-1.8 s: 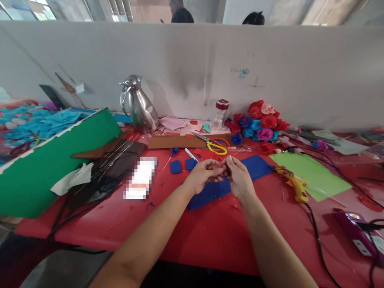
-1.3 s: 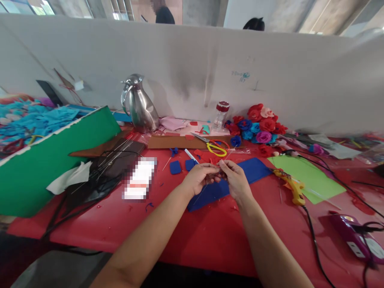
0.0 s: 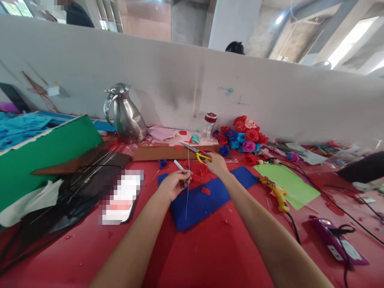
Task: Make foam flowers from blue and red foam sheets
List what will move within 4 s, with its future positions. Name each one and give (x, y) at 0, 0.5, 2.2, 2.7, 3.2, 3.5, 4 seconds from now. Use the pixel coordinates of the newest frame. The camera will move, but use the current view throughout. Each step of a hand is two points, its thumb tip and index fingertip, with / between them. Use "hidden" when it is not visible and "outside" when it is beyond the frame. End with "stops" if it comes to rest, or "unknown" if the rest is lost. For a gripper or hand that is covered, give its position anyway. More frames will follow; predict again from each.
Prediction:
yellow-handled scissors: (199, 154) (199, 156) (214, 188) (215, 187) (217, 186) (217, 185) hidden
thin wooden stick: (188, 184) (177, 177) (162, 161) (185, 169) stops
left hand: (191, 175)/(189, 174) (179, 166)/(177, 166) (163, 154)/(166, 159) (188, 171)/(189, 168) (187, 171)/(192, 170) stops
right hand: (207, 161)/(205, 157) (206, 157)/(203, 146) (206, 189)/(204, 184) unknown

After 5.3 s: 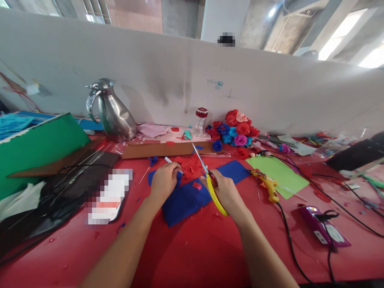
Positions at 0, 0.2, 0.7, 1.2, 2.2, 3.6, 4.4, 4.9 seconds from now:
yellow-handled scissors: (209, 180) (209, 178) (194, 157) (188, 153) (191, 154) stops
thin wooden stick: (178, 167) (177, 165) (173, 158) (178, 160) (181, 173) (163, 154) (179, 169) (185, 172)
left hand: (176, 169)/(181, 171) (172, 167)/(176, 169) (168, 165)/(172, 165) (171, 168)/(175, 168) (188, 177)/(188, 180) (165, 158)/(165, 157) (189, 177)/(187, 176) (197, 186)/(194, 182)
right hand: (202, 178)/(205, 176) (206, 180)/(211, 174) (199, 162)/(196, 152) (198, 152)/(193, 149) (233, 159)/(231, 166) (222, 163)/(217, 170) (202, 181)/(200, 182) (197, 183)/(198, 183)

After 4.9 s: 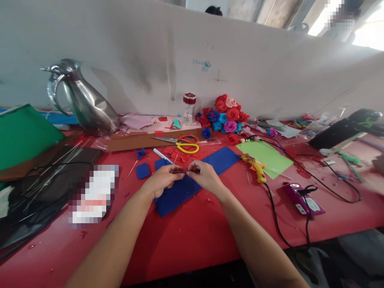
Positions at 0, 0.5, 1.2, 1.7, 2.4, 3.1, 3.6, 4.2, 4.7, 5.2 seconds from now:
yellow hot glue gun: (257, 167) (257, 167) (257, 167) (257, 167) (257, 167) (257, 167) (254, 162) (272, 169) (232, 213) (227, 212)
thin wooden stick: (174, 163) (167, 159) (172, 161) (168, 162) (164, 161) (167, 158) (179, 166) (193, 179) (194, 185) hidden
small red foam petal: (185, 170) (178, 167) (184, 167) (184, 163) (175, 166) (180, 166) (189, 180) (196, 195) (200, 200) (199, 200)
left hand: (188, 176)/(184, 172) (186, 168)/(179, 169) (189, 171)/(185, 166) (185, 166)/(178, 165) (182, 164)/(174, 164) (184, 167)/(178, 164) (194, 178)/(190, 178) (198, 194)/(197, 196) (197, 197)/(198, 200) (197, 197)/(197, 201)
right hand: (188, 173)/(188, 172) (202, 164)/(196, 158) (186, 171)/(184, 171) (183, 172)/(184, 172) (194, 190)/(194, 188) (195, 185)/(195, 178) (254, 167)/(258, 164) (259, 174)/(261, 168) (230, 225)/(235, 231) (226, 223)/(229, 225)

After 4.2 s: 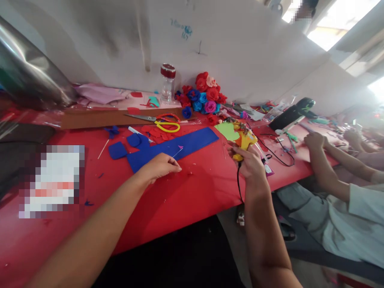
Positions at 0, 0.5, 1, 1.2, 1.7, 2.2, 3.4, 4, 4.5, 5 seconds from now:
yellow hot glue gun: (244, 142) (211, 181) (207, 180) (206, 179) (206, 179) (209, 178) hidden (225, 138) stops
thin wooden stick: (175, 156) (176, 162) hidden hidden hidden hidden (164, 144) (158, 145) (160, 134) (175, 142)
small red foam petal: (179, 170) (182, 175) (181, 175) (181, 174) (181, 175) (181, 174) (176, 157) (171, 156) (178, 141) (181, 136)
left hand: (180, 169)/(180, 171) (180, 172)/(180, 175) (180, 172)/(179, 175) (179, 172)/(180, 174) (178, 172)/(180, 175) (178, 172)/(180, 175) (177, 154)/(176, 158) (172, 152)/(170, 156) (167, 137)/(168, 142) (178, 142)/(176, 145)
right hand: (233, 148)/(235, 143) (209, 190)/(213, 195) (206, 189)/(208, 191) (205, 189)/(207, 190) (205, 188)/(207, 189) (207, 186)/(210, 189) unknown

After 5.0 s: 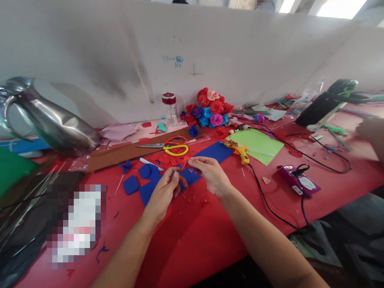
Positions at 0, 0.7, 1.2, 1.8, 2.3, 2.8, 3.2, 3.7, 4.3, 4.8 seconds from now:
thin wooden stick: (181, 170) (180, 169) (180, 170) (180, 173) (177, 180) stops
small red foam petal: (187, 163) (184, 166) (184, 168) (184, 171) (182, 174) (182, 172) (182, 174) (181, 175) stops
left hand: (183, 172)/(183, 173) (183, 173)/(181, 171) (184, 174)/(181, 173) (183, 177)/(181, 175) (181, 175)/(178, 178) stops
right hand: (188, 161)/(188, 162) (186, 163)/(186, 164) (185, 165)/(185, 166) (185, 167)/(184, 168) (182, 170)/(182, 170) (183, 168)/(183, 170) (184, 173)/(183, 175) stops

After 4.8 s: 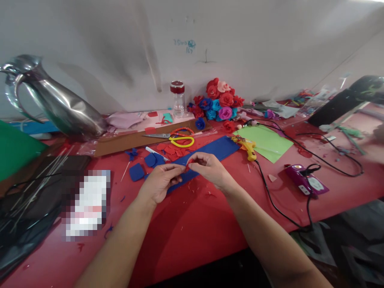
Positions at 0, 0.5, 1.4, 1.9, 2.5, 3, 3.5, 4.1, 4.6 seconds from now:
thin wooden stick: (184, 169) (184, 171) (184, 169) (183, 169) (183, 170) (183, 169) (183, 169) (177, 165) (177, 162)
small red foam petal: (187, 168) (187, 170) (187, 167) (185, 170) (186, 169) (185, 169) (185, 168) (177, 155) (177, 154)
left hand: (188, 170)/(186, 171) (188, 171)/(186, 172) (189, 170)/(186, 172) (187, 170)/(185, 173) (187, 173)/(184, 173) (186, 169)/(185, 170) (187, 169)/(185, 170) (179, 160)/(174, 160) (179, 159)/(174, 157)
right hand: (190, 166)/(189, 167) (191, 167)/(189, 168) (189, 166)/(188, 168) (188, 167)/(188, 169) (188, 167)/(187, 170) (188, 167)/(187, 169) (188, 167)/(186, 169) (187, 162)/(188, 160) (180, 170)/(180, 170)

